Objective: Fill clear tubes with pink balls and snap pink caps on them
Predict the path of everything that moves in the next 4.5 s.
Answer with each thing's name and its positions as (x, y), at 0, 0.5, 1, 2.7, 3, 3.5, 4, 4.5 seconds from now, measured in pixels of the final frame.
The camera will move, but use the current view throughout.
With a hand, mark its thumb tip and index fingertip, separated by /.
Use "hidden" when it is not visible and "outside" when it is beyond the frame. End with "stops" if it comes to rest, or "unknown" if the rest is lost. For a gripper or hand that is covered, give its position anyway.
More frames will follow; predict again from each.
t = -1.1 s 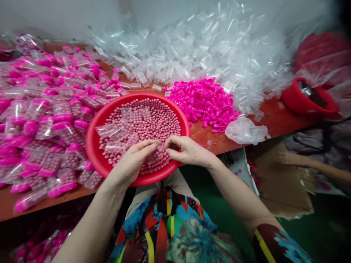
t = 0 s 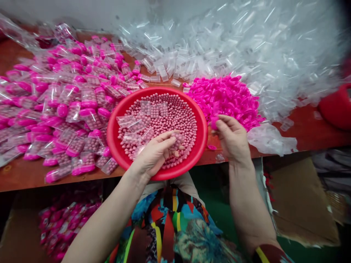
clear tube of pink balls: (177, 142) (170, 148) (171, 152) hidden hidden hidden hidden hidden
pink cap: (214, 122) (170, 134) (169, 138) hidden hidden hidden hidden hidden
clear tube of pink balls: (163, 110) (163, 110) (163, 110) (163, 110) (163, 110) (181, 136) (182, 135) (181, 141)
left hand: (177, 139)/(180, 132) (176, 144)/(179, 138) (179, 147)/(181, 144) unknown
right hand: (215, 122)/(215, 118) (181, 141)/(176, 134) (181, 149)/(174, 147) (167, 109)/(164, 105) (166, 110)/(165, 110) (210, 115)/(204, 117) (214, 109)/(213, 107) (189, 135)/(181, 129)

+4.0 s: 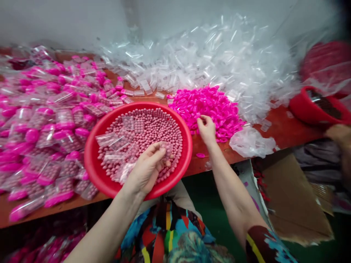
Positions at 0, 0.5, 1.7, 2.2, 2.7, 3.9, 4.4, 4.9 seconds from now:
clear tube of pink balls: (166, 150) (163, 157) (157, 163) hidden hidden hidden hidden hidden
pink cap: hidden (166, 146) (164, 167) hidden hidden hidden hidden hidden
clear tube of pink balls: (138, 126) (138, 126) (138, 126) (138, 126) (146, 135) (156, 155) (164, 153) (161, 156)
pink cap: hidden hidden hidden hidden hidden hidden (164, 145) (159, 149)
left hand: (169, 150)/(166, 145) (166, 150)/(165, 146) (168, 159)/(171, 159) (75, 89)/(72, 80) (146, 142)/(143, 130) (160, 149)/(161, 146) (164, 151)/(164, 145) (160, 153)/(160, 148)
right hand: (197, 119)/(197, 116) (171, 150)/(163, 145) (160, 134)/(150, 136) (138, 126)/(138, 121) (147, 137)/(149, 136) (197, 119)/(198, 117) (170, 146)/(169, 141) (167, 158)/(157, 153)

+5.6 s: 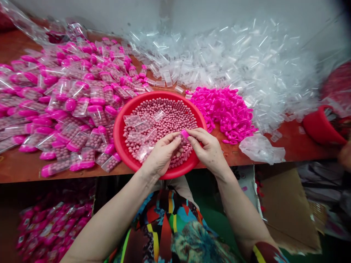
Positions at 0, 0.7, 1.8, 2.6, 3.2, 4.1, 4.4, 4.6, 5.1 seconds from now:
clear tube of pink balls: (182, 143) (182, 146) (183, 150) (173, 138) hidden hidden hidden hidden hidden
pink cap: (185, 134) (186, 137) (191, 147) (174, 129) hidden hidden hidden hidden hidden
clear plastic tube: (159, 115) (159, 115) (159, 115) (159, 115) (158, 117) (175, 139) stops
clear tube of pink balls: hidden hidden hidden hidden hidden hidden (144, 127) (144, 130) (169, 127)
left hand: (185, 138)/(186, 134) (187, 138)/(187, 137) (191, 144)/(191, 145) (177, 133)/(177, 129) (101, 82)/(95, 75) (176, 145)/(172, 140) (173, 148)/(170, 146) (173, 147)/(170, 146) (172, 127)/(173, 123)
right hand: (189, 138)/(182, 133) (191, 142)/(184, 134) (193, 110)/(168, 117) (171, 146)/(173, 126) (159, 112)/(164, 110) (151, 119)/(150, 117) (143, 120)/(144, 123) (144, 124)/(142, 121) (173, 127)/(173, 120)

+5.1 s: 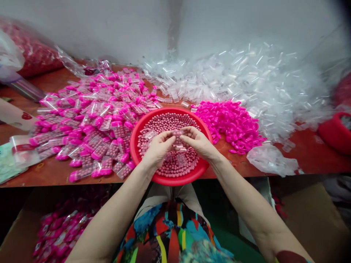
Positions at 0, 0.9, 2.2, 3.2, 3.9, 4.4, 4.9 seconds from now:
clear tube of pink balls: (177, 137) (170, 148) (187, 151) (189, 161) (185, 150) (171, 142) hidden
pink cap: hidden hidden (189, 143) (198, 160) (192, 150) (171, 134) hidden
left hand: (180, 137)/(180, 134) (173, 145)/(174, 141) (191, 148)/(188, 144) (199, 157)/(197, 160) (192, 150)/(190, 150) (177, 135)/(173, 136) (142, 121)/(142, 118)
right hand: (181, 137)/(180, 131) (177, 136)/(175, 135) (195, 145)/(188, 140) (205, 130)/(180, 127) (199, 135)/(188, 130) (165, 146)/(167, 131) (158, 134)/(150, 133)

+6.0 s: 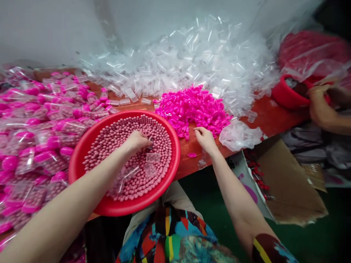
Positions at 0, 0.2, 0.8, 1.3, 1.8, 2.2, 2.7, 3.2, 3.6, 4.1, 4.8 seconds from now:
clear tube of pink balls: (147, 147) (152, 145) (144, 151) (142, 165) (138, 169) (135, 172) (131, 176) (127, 177) (129, 177) (130, 171) hidden
pink cap: hidden hidden hidden (156, 140) (135, 159) (127, 158) (128, 163) (131, 164) (130, 166) (135, 162) hidden
right hand: (194, 131)/(191, 130) (183, 138)/(184, 133) (178, 142)/(176, 140) (163, 145)/(162, 138) (144, 161)/(140, 157) (139, 160)/(139, 159) (135, 160)/(133, 162) (136, 156)/(129, 150) (135, 174)/(127, 157) (135, 177)/(132, 155) (115, 158)/(122, 155)

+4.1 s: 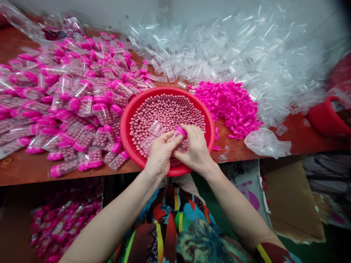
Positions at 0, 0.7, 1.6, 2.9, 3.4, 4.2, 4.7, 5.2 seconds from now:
clear tube of pink balls: hidden (155, 130) (167, 123) (180, 135) (178, 134) (178, 136) (185, 151) (182, 144)
pink cap: hidden hidden (217, 132) (174, 120) (178, 124) (174, 124) (196, 150) (191, 140)
left hand: (185, 136)/(182, 132) (115, 81)/(113, 76) (165, 125)/(166, 127) (183, 134)/(183, 130) (177, 129)/(180, 129) (184, 131)/(183, 130) (199, 159)/(195, 162) (191, 138)/(188, 145)
right hand: (174, 146)/(179, 125) (156, 125)/(160, 125) (220, 129)/(221, 133) (185, 127)/(182, 124) (188, 131)/(179, 123) (186, 132)/(177, 130) (172, 113)/(162, 123) (192, 106)/(169, 121)

